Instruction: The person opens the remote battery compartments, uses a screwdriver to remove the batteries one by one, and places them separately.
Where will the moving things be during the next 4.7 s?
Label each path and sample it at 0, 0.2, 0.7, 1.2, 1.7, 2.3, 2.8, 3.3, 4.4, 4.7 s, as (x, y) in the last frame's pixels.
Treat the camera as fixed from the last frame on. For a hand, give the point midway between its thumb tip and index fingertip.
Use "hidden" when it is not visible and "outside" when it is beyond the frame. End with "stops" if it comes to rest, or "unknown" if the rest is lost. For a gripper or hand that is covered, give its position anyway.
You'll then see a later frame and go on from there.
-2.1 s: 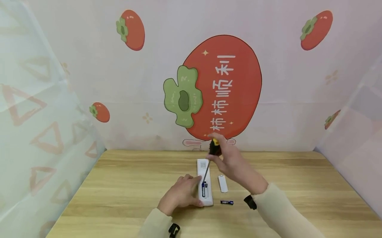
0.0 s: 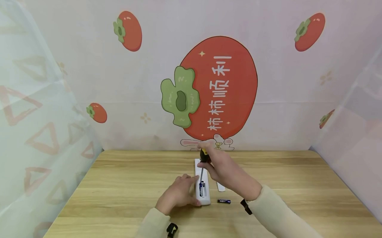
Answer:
black and yellow screwdriver: (203, 165) (202, 167) (201, 184) (206, 186) (206, 179) (208, 165) (206, 164) (205, 175) (202, 163) (201, 163)
right hand: (194, 159) (193, 164) (195, 186) (198, 187) (199, 181) (202, 160) (200, 159) (197, 176) (194, 158) (192, 157)

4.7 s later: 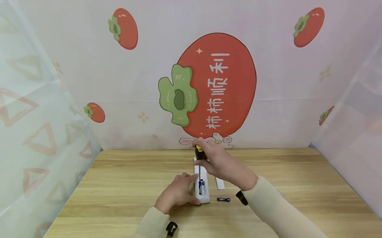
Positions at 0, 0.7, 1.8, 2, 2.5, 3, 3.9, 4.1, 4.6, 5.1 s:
black and yellow screwdriver: (199, 162) (200, 163) (205, 150) (208, 147) (211, 145) (213, 144) (214, 149) (214, 153) (211, 157) (208, 167)
right hand: (190, 156) (191, 156) (199, 136) (203, 133) (207, 129) (212, 126) (211, 133) (210, 137) (207, 143) (202, 157)

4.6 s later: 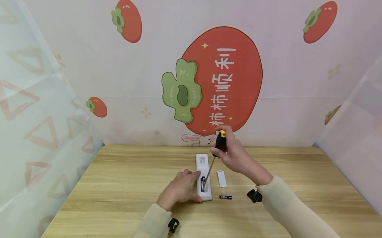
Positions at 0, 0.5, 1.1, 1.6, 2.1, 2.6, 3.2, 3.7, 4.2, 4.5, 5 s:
black and yellow screwdriver: (215, 155) (212, 166) (209, 192) (212, 189) (213, 188) (214, 183) (214, 182) (216, 176) (217, 172) (214, 166) (216, 165)
blue battery: (202, 184) (203, 184) (202, 178) (202, 176) (202, 174) (202, 173) (202, 174) (202, 169) (202, 168) (202, 168) (209, 171)
right hand: (211, 141) (206, 155) (201, 199) (205, 198) (207, 195) (209, 187) (209, 184) (213, 178) (214, 172) (209, 165) (211, 164)

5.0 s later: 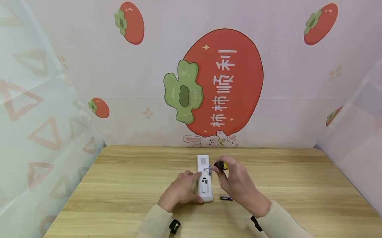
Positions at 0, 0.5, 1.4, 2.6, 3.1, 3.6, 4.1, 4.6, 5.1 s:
black and yellow screwdriver: (217, 165) (219, 164) (249, 154) (259, 167) (255, 175) (253, 180) stops
blue battery: (210, 171) (215, 173) (225, 176) stops
right hand: (212, 165) (216, 163) (251, 141) (260, 148) (257, 156) (256, 163) stops

